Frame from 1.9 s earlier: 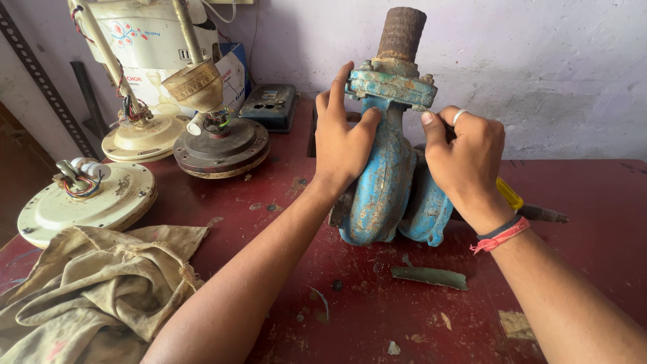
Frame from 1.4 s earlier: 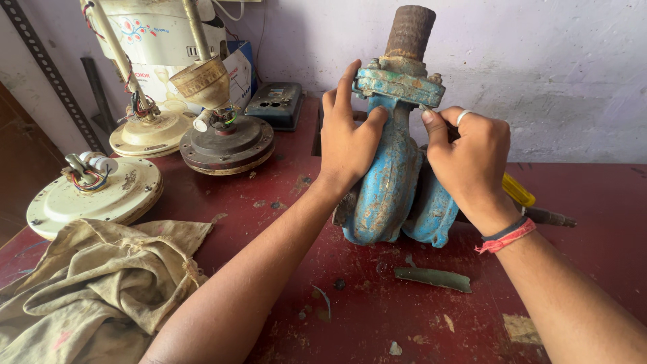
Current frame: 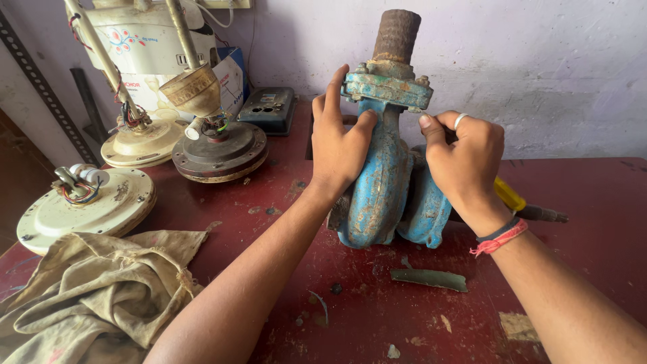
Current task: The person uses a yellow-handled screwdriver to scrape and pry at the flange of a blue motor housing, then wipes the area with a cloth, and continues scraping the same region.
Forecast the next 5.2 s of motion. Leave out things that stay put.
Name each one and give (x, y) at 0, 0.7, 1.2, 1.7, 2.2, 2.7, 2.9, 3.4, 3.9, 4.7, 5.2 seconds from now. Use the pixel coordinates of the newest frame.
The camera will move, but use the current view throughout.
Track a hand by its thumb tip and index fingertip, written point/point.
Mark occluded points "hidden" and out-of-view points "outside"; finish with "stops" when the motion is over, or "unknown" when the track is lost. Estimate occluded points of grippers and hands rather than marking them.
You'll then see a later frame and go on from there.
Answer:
yellow-handled screwdriver: (478, 168) (486, 161) (468, 162) (469, 177) (469, 160) (464, 181) (472, 172) (460, 178) (458, 178) (460, 178) (470, 183)
right hand: (422, 116)/(430, 124) (420, 117)/(430, 120) (424, 116)/(426, 126) (420, 127)/(419, 132) (424, 125)/(424, 126) (415, 128)/(417, 139) (428, 133)/(429, 146) (411, 130)/(410, 144) (415, 130)/(414, 143) (407, 128)/(408, 143) (407, 125)/(415, 141)

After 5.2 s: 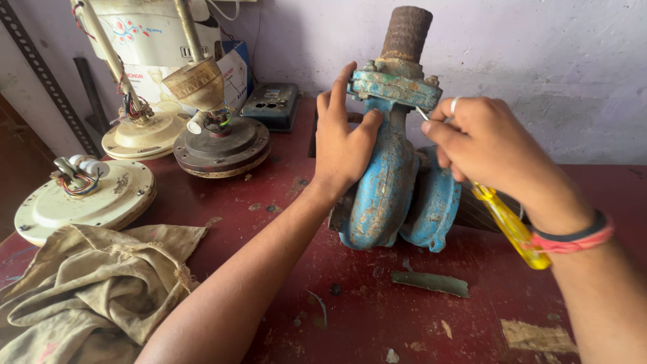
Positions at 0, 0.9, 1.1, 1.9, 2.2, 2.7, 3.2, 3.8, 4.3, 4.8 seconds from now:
yellow-handled screwdriver: (480, 187) (458, 190) (484, 190) (465, 189) (469, 190) (468, 188) (500, 199) (448, 165) (463, 156) (481, 152)
left hand: (374, 115)/(349, 63) (374, 115)/(349, 63) (373, 114)/(349, 61) (375, 114)/(349, 63) (374, 114)/(349, 62) (375, 117)/(349, 65) (425, 115)/(419, 121) (386, 89)/(380, 95) (437, 163)/(436, 137) (436, 184)/(457, 113)
right hand: (417, 126)/(424, 143) (412, 119)/(413, 131) (415, 123)/(421, 145) (413, 120)/(421, 145) (413, 121)/(417, 139) (414, 120)/(421, 142) (431, 150)/(430, 137) (432, 166)/(421, 160) (453, 160)/(457, 152) (468, 158)/(477, 154)

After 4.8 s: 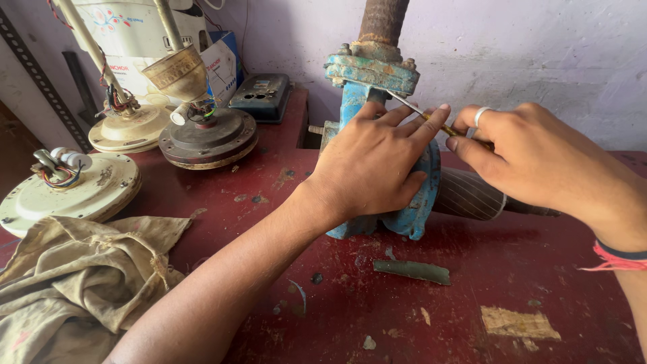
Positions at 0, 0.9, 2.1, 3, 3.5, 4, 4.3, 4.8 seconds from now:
yellow-handled screwdriver: (463, 139) (451, 142) (450, 152) (458, 140) (447, 150) (451, 144) (442, 144) (450, 149)
left hand: (417, 171)/(436, 98) (417, 170)/(420, 102) (421, 161)/(422, 106) (404, 172)/(426, 91) (412, 170)/(422, 96) (411, 173)/(421, 101) (410, 167)/(425, 108) (409, 168)/(417, 128)
right hand: (449, 144)/(460, 140) (444, 147)/(446, 130) (448, 160)/(450, 142) (455, 151)/(460, 141) (442, 146)/(438, 132) (453, 153)/(452, 148) (446, 154)/(442, 150) (449, 147)/(448, 142)

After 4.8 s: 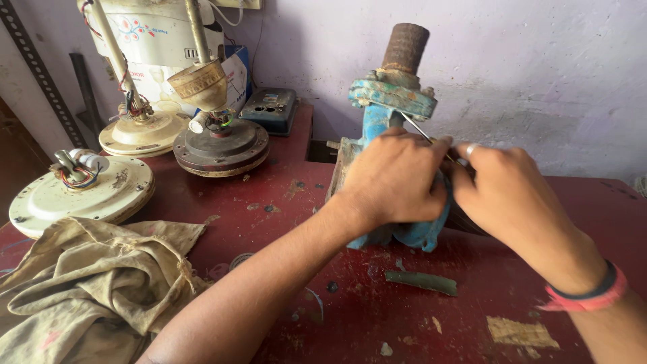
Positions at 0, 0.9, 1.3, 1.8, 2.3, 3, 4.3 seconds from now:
yellow-handled screwdriver: (463, 170) (466, 179) (470, 183) (473, 170) (468, 168) (468, 170) (563, 211)
left hand: (429, 185)/(437, 149) (433, 193)/(434, 140) (434, 193)/(440, 131) (439, 195)/(446, 125) (434, 196)/(443, 126) (437, 193)/(441, 151) (373, 124)/(372, 123)
right hand: (463, 167)/(461, 163) (460, 166)/(469, 168) (459, 172)/(480, 181) (457, 162)/(470, 176) (463, 166)/(472, 173) (460, 165)/(464, 163) (544, 204)/(550, 196)

